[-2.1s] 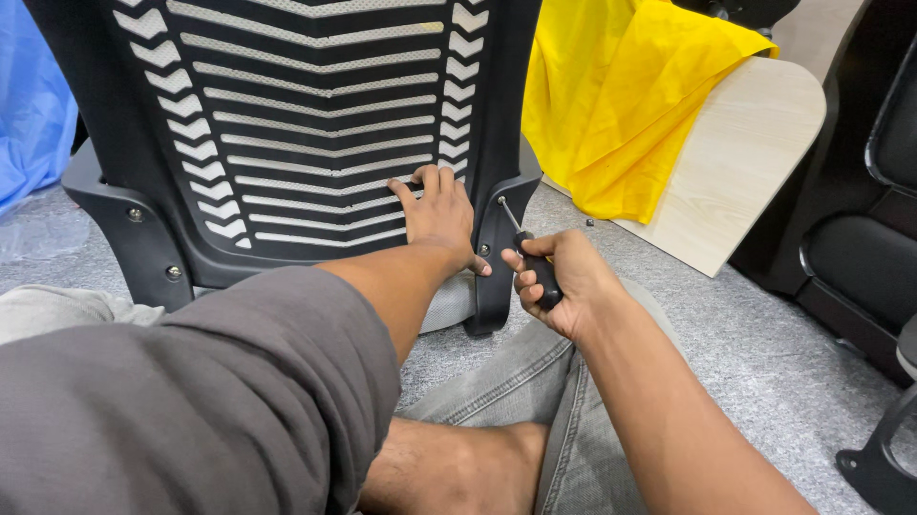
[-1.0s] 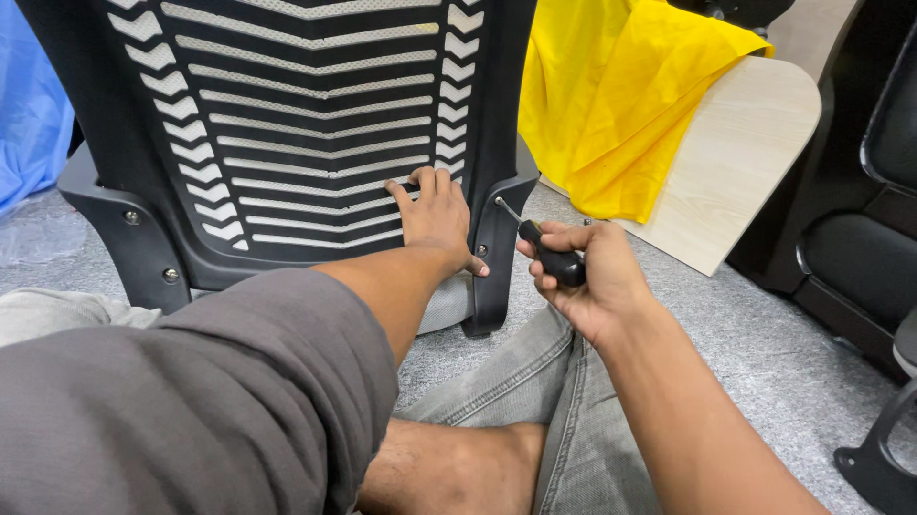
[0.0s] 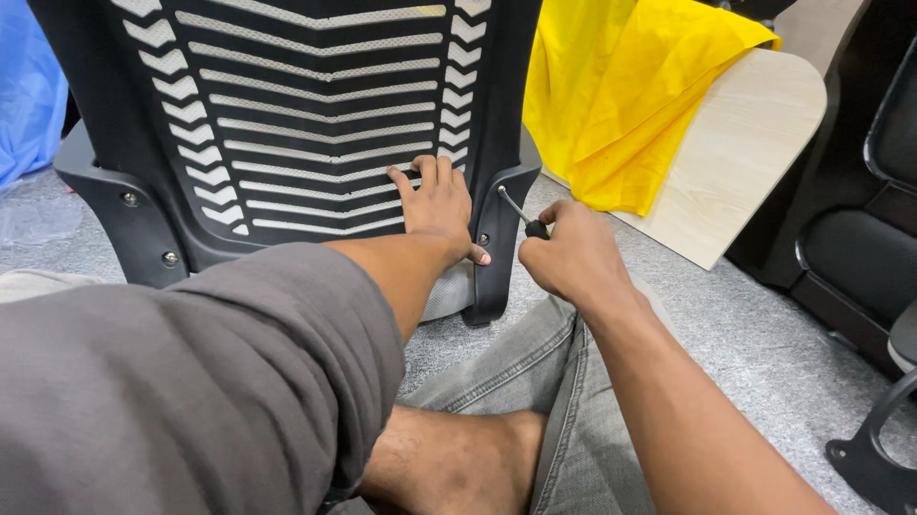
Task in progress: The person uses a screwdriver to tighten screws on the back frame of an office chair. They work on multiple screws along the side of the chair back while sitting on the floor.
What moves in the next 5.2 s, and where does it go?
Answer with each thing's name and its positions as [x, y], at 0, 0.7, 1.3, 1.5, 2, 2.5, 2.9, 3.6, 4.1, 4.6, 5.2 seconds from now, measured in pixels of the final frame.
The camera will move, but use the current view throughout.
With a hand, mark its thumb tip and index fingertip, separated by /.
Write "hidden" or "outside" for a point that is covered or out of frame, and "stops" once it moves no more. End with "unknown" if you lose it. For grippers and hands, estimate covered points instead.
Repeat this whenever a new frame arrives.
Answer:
black-handled screwdriver: [537, 230] [534, 233] [528, 235] [544, 238] [542, 234] [536, 237] [535, 234] [538, 232] [536, 233] [553, 247] [529, 248]
left hand: [486, 263]/[440, 180] [485, 263]/[438, 178] [485, 262]/[439, 177] [485, 262]/[441, 177] [486, 262]/[442, 177] [486, 265]/[441, 178] [486, 264]/[441, 178] [486, 263]/[441, 178] [485, 265]/[440, 178] [484, 263]/[440, 175] [497, 200]/[445, 170]
right hand: [537, 245]/[538, 235] [531, 250]/[540, 222] [524, 245]/[531, 214] [551, 234]/[549, 222] [542, 251]/[549, 224] [538, 246]/[537, 237] [543, 243]/[538, 230] [547, 239]/[536, 230] [540, 246]/[539, 212] [555, 259]/[556, 241] [532, 269]/[533, 237]

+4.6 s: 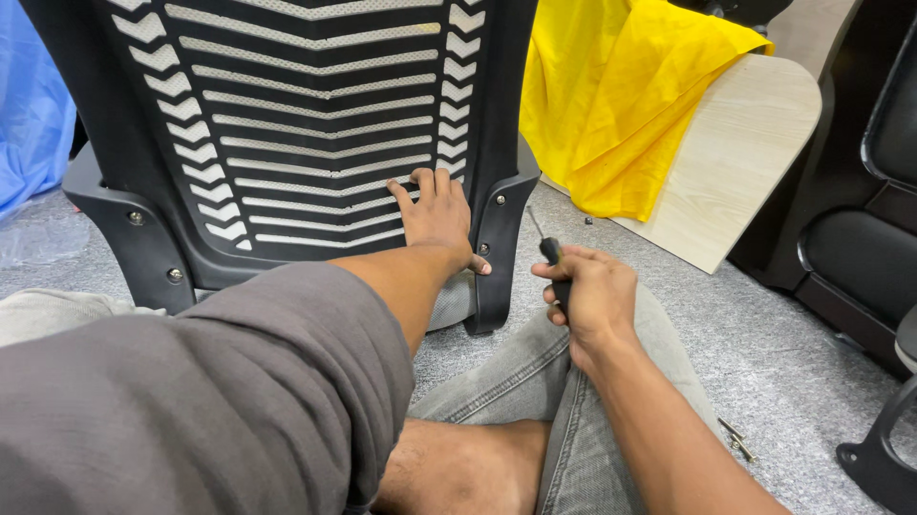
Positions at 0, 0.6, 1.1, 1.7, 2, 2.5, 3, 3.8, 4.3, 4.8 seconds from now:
black-handled screwdriver: [553, 256] [529, 258] [534, 255] [540, 236] [537, 241] [528, 248] [529, 248] [526, 249] [526, 248] [535, 253]
left hand: [485, 273]/[440, 187] [497, 211]/[445, 182] stops
right hand: [555, 268]/[556, 250] [533, 279]/[533, 247] [540, 274]/[542, 248] [540, 248]/[556, 215] [552, 271]/[539, 237] [539, 272]/[523, 239] [532, 278]/[538, 240] [544, 279]/[527, 241] [528, 274]/[527, 245] [546, 285]/[551, 244]

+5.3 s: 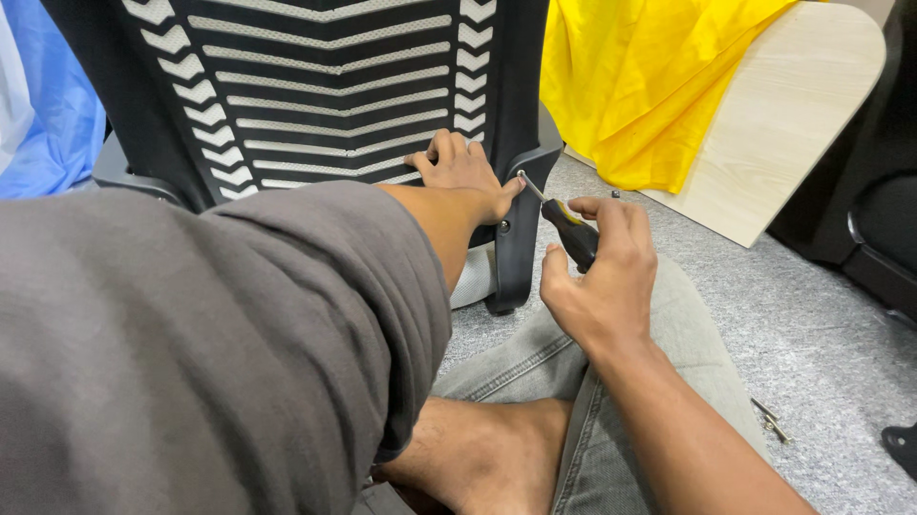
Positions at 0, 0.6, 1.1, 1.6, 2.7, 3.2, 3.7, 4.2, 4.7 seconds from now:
right hand: [563, 249]/[577, 211] [567, 252]/[562, 222] [564, 253]/[565, 223] [569, 253]/[558, 218] [567, 250]/[557, 215] [560, 235]/[573, 212] [563, 234]/[581, 211] [568, 242]/[558, 203] [573, 249]/[552, 215]

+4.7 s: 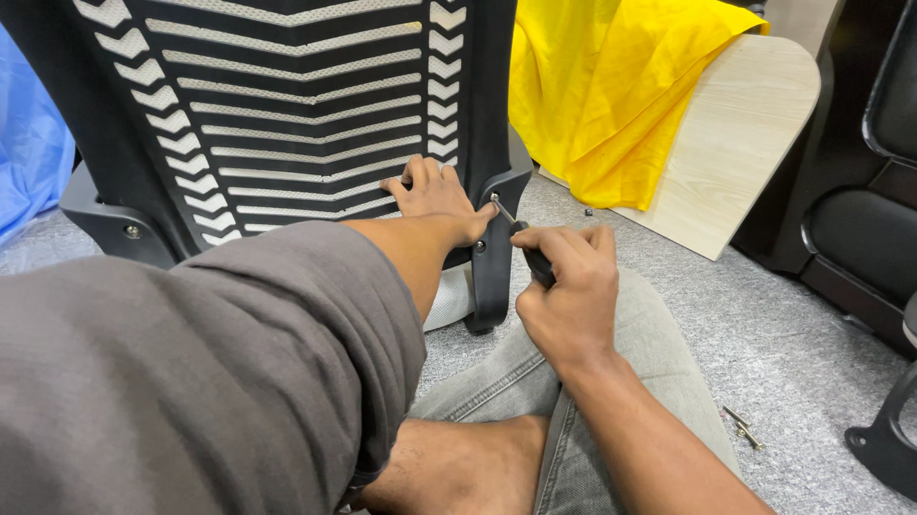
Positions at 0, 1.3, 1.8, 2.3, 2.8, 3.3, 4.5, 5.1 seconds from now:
right hand: [544, 271]/[522, 239] [548, 277]/[530, 239] [536, 263]/[536, 234] [544, 280]/[518, 245] [542, 268]/[536, 232] [544, 280]/[533, 237] [522, 263]/[519, 235] [529, 272]/[521, 235]

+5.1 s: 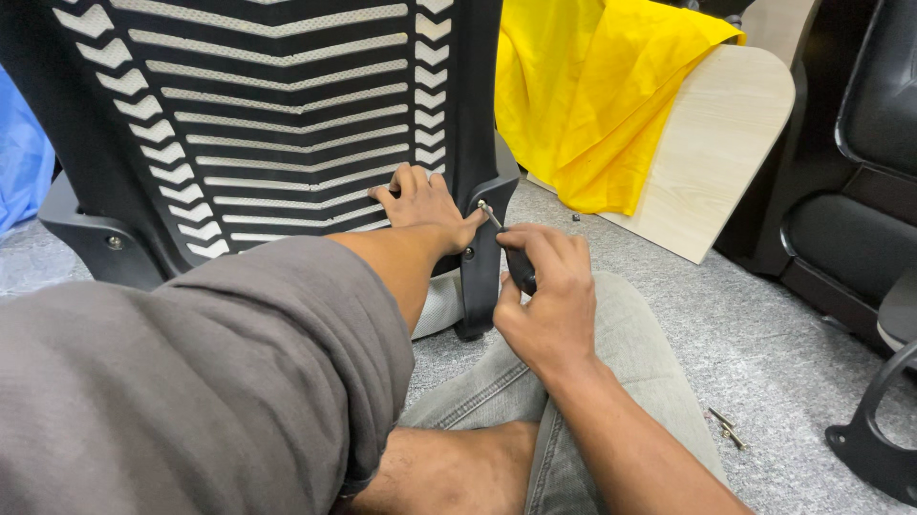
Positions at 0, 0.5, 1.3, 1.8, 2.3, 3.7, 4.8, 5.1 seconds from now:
black-handled screwdriver: [509, 245] [506, 245] [518, 242] [519, 242] [521, 242] [528, 239] [541, 239] [567, 240]
right hand: [515, 277]/[505, 240] [526, 286]/[506, 245] [515, 260]/[530, 238] [516, 257]/[533, 244] [516, 253]/[539, 241] [527, 245]/[548, 239] [542, 236]/[581, 227] [590, 216]/[617, 225]

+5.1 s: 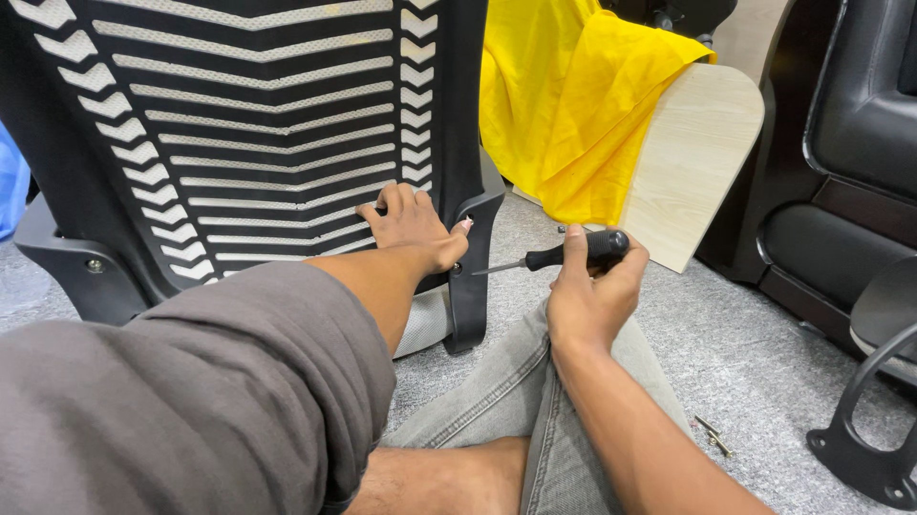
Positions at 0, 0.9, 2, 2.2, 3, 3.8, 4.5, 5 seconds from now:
black-handled screwdriver: [550, 257] [496, 274] [488, 277] [487, 277] [501, 284] [497, 279] [502, 284] [519, 294]
small silver screw: hidden hidden hidden hidden [480, 234] [476, 227] [477, 239] [498, 251]
left hand: [464, 228]/[412, 204] [461, 226]/[410, 205] [459, 235]/[413, 207] [458, 237]/[412, 206] [464, 241]/[411, 202] [461, 262]/[410, 204] [464, 263]/[411, 206] [453, 268]/[413, 207]
right hand: [572, 234]/[598, 242] [462, 224]/[471, 236] [465, 230]/[476, 243] [465, 226]/[472, 239] [481, 238]/[482, 245] [482, 227]/[483, 231] [490, 231]/[489, 236] [506, 242]/[506, 246]

